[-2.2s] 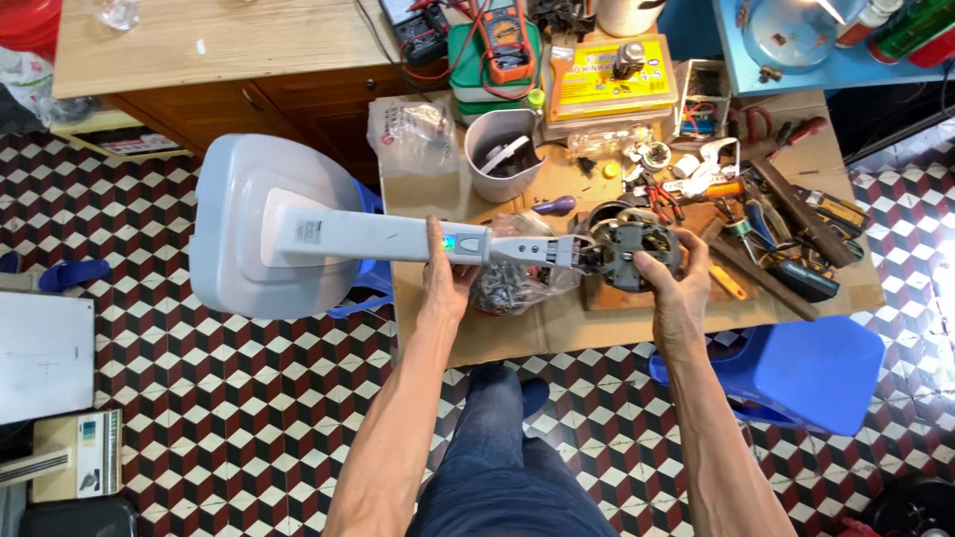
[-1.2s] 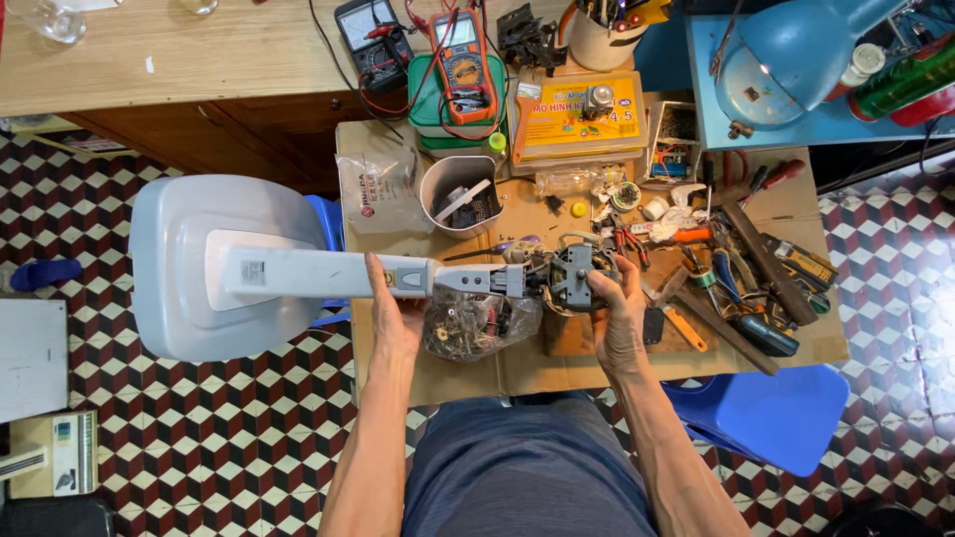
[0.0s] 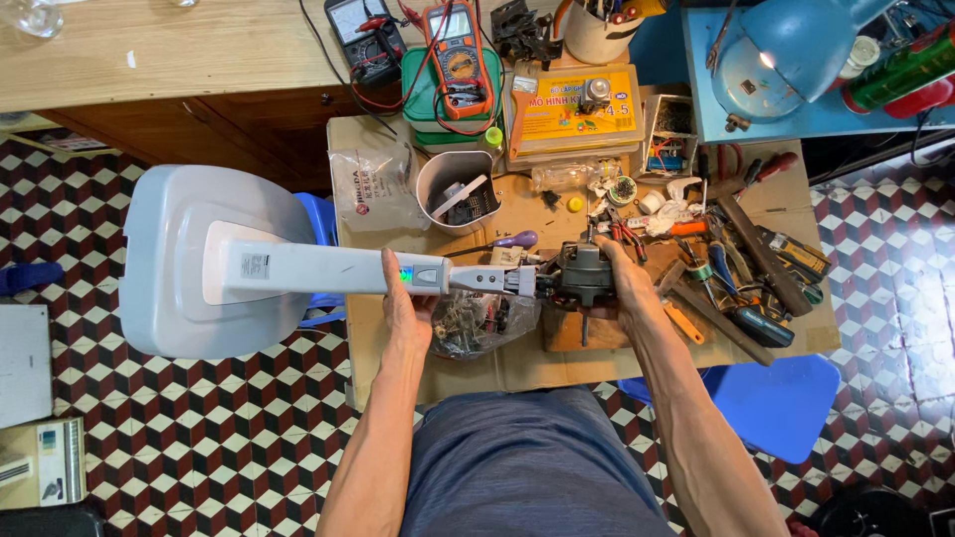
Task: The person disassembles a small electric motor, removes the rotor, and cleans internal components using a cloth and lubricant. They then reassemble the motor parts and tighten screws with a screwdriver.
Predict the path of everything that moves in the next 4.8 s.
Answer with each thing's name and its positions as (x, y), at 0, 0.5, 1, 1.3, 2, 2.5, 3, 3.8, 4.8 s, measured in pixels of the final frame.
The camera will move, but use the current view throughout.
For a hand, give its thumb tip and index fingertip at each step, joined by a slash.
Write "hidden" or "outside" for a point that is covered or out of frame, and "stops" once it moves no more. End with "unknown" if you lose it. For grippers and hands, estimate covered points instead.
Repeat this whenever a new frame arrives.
pale grey fan stand with motor housing: (328, 270) (326, 265) (335, 263) (342, 264) (342, 260) (346, 261) (355, 253) (350, 252) (380, 273)
motor stator with copper windings: (583, 265) (582, 266) (579, 267) (585, 267) (582, 265) (588, 261) (594, 267) (585, 255) (570, 245)
left hand: (386, 258)/(409, 262) (389, 255)/(407, 259) (549, 293)/(536, 264) (578, 296)/(588, 240) (563, 283)/(575, 239) (574, 263)/(571, 236) (620, 264)/(576, 236) (612, 246)/(566, 229) (570, 258)/(591, 219)
right hand: (602, 237)/(590, 263) (598, 234)/(583, 263) (599, 235)/(583, 266) (614, 238)/(589, 265) (594, 290)/(590, 274) (572, 284)/(593, 273) (571, 275)/(592, 281) (566, 268)/(574, 266) (556, 288)/(579, 245)

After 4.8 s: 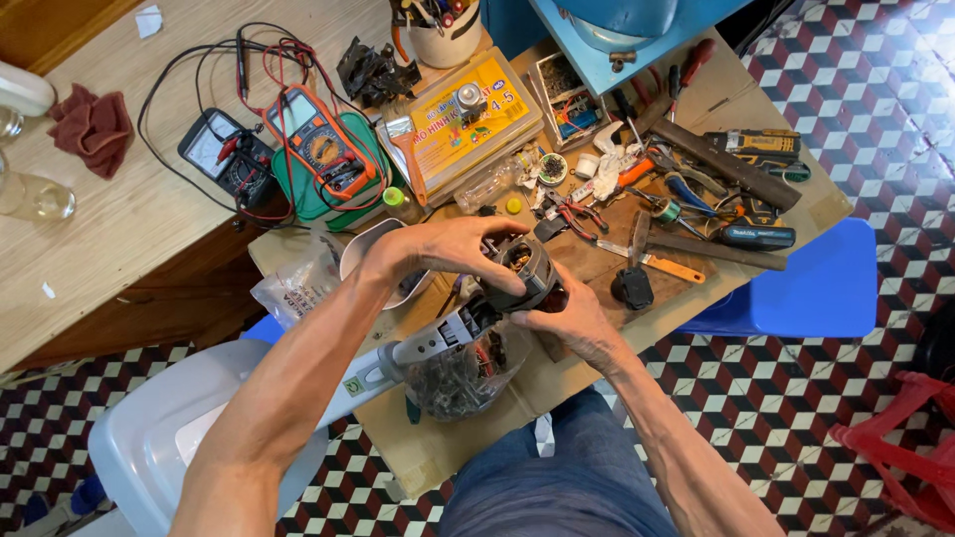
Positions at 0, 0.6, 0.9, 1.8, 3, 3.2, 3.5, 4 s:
pale grey fan stand with motor housing: (343, 391) (350, 388) (348, 383) (342, 376) (299, 394) stops
motor stator with copper windings: (515, 268) (528, 272) (529, 266) (449, 265) (423, 262) (418, 258) (416, 259) (464, 245)
left hand: (513, 294)/(528, 228) (516, 301)/(506, 271) (512, 297)/(503, 257) (446, 300)/(442, 240) (383, 238)/(425, 236) (378, 236)/(420, 234) (385, 235)/(410, 232) (441, 220)/(454, 223)
right hand: (519, 320)/(529, 258) (521, 329)/(529, 261) (526, 332)/(530, 260) (536, 335)/(534, 260) (542, 344)/(535, 268) (541, 344)/(536, 267) (542, 343)/(537, 267) (549, 353)/(545, 276)

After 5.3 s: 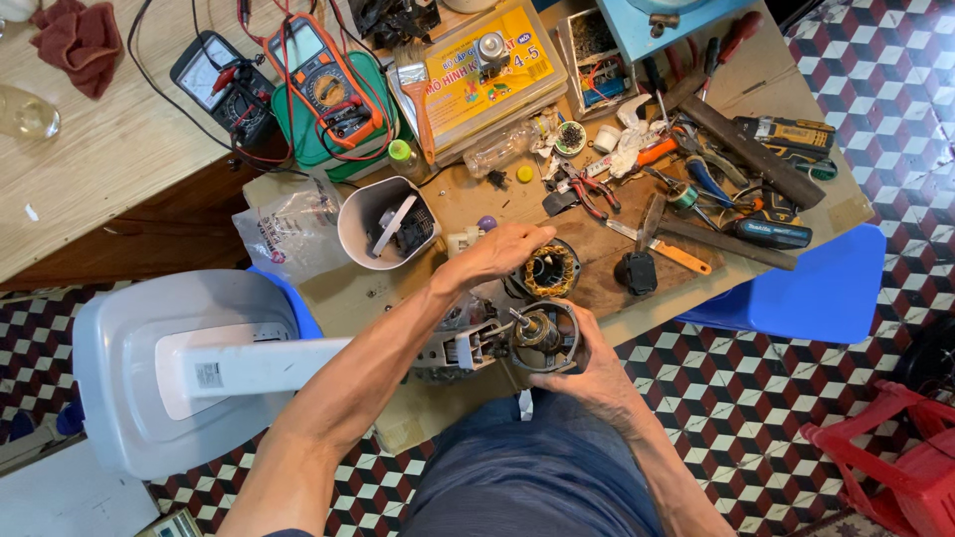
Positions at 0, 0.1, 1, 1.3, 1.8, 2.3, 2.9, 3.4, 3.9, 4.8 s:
pale grey fan stand with motor housing: (276, 367) (273, 365) (293, 367) (301, 365) (301, 360) (305, 364) (315, 355) stops
left hand: (552, 232)/(537, 252) (555, 235)/(534, 255) (460, 242)/(471, 270) (494, 374)/(518, 398) (520, 322)/(536, 301) (525, 319)/(530, 297) (532, 315)/(541, 294) (535, 314)/(547, 298) (544, 313)/(549, 299) (544, 318)/(542, 296)
right hand: (534, 382)/(552, 302) (534, 381)/(554, 301) (537, 381)/(551, 300) (550, 372)/(562, 296) (554, 365)/(557, 302) (592, 308)/(586, 283) (560, 289)/(551, 282) stops

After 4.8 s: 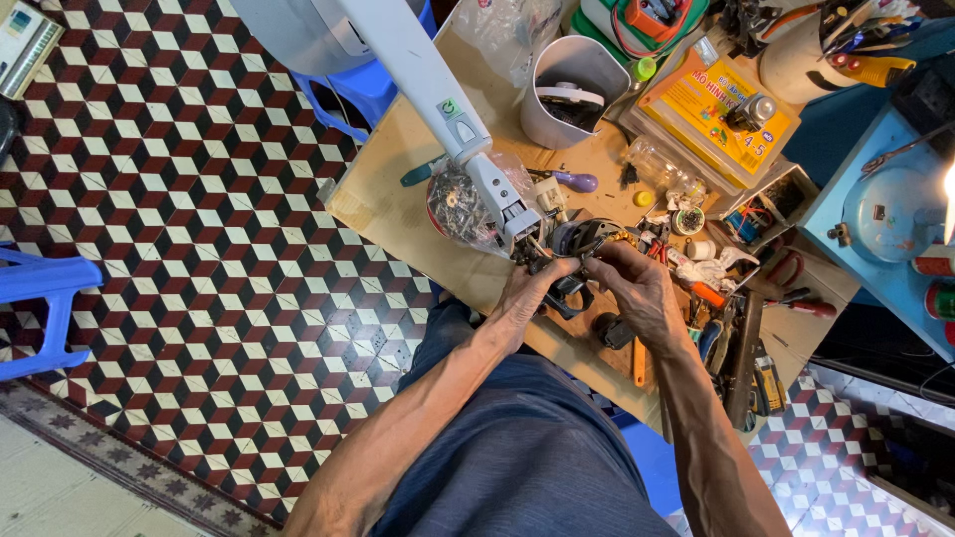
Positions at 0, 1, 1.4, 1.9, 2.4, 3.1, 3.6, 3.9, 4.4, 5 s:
pale grey fan stand with motor housing: (409, 57) (416, 52) (428, 52) (431, 49) (428, 45) (428, 47) (431, 51) (427, 53) (402, 55) (404, 52)
left hand: (569, 266)/(574, 257) (552, 265)/(553, 258) (546, 265)/(547, 258) (550, 263)/(552, 259) (549, 263)/(550, 255) (550, 265)/(552, 260) (551, 266)/(553, 261) (556, 268)/(557, 261) (548, 272)/(549, 270) (551, 274)/(544, 268)
right hand: (592, 264)/(587, 260) (756, 308)/(752, 299) (761, 303)/(753, 291) (732, 294)/(727, 285) (717, 293)/(710, 280) (732, 293)/(727, 284) (752, 297)/(736, 279) (758, 296)/(748, 280) (618, 255)/(608, 251) (591, 252)/(585, 244)

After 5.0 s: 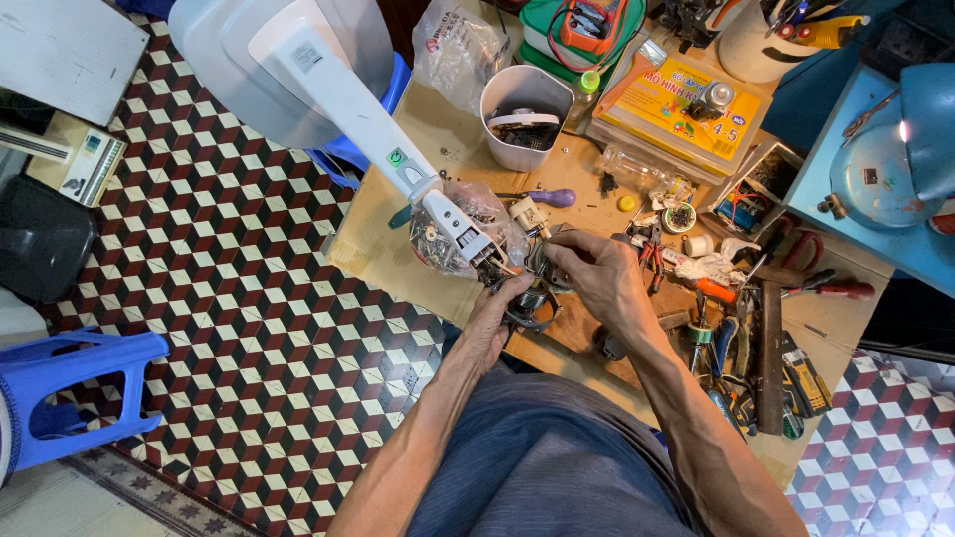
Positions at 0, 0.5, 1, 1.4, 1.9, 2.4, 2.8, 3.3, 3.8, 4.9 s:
pale grey fan stand with motor housing: (355, 110) (355, 110) (354, 108) (368, 99) (358, 96) (375, 97) (377, 99) (379, 104) (374, 106) (371, 123)
motor stator with copper windings: (557, 254) (557, 254) (557, 254) (557, 254) (557, 254) (583, 240) (590, 233) (590, 233) (590, 233) (583, 238)
left hand: (525, 280)/(526, 276) (523, 278)/(526, 276) (510, 264)/(531, 263) (512, 261)/(535, 260) (505, 249)/(524, 252) (495, 258)/(521, 260) (501, 257)/(525, 266) (503, 269)/(523, 284) (503, 269)/(520, 273) (521, 276)/(536, 273)
right hand: (552, 251)/(550, 245) (543, 256)/(550, 255) (537, 270)/(552, 271) (537, 276)/(548, 263) (622, 273)/(630, 260) (612, 256)/(617, 226) (614, 292)/(604, 279) (619, 284)/(624, 263) (613, 267)/(622, 233) (583, 261)/(606, 252)

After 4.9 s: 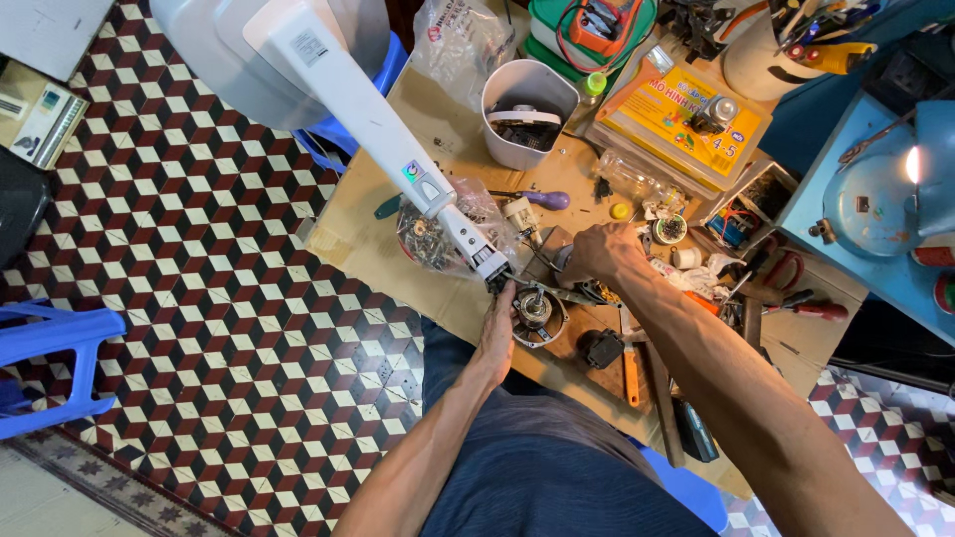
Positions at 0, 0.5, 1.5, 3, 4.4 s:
pale grey fan stand with motor housing: (361, 110) (371, 101) (363, 88) (389, 71) (406, 84)
motor stator with copper windings: (575, 258) (610, 266) (618, 193) (590, 212) (633, 207)
left hand: (507, 288)/(522, 285) (512, 280)/(524, 280) (510, 278)/(519, 265) (546, 258)/(548, 281) (531, 293)/(527, 275)
right hand: (572, 280)/(595, 272) (595, 313)/(627, 226) (606, 230)/(638, 148) (573, 240)/(605, 188) (702, 294)/(714, 278)

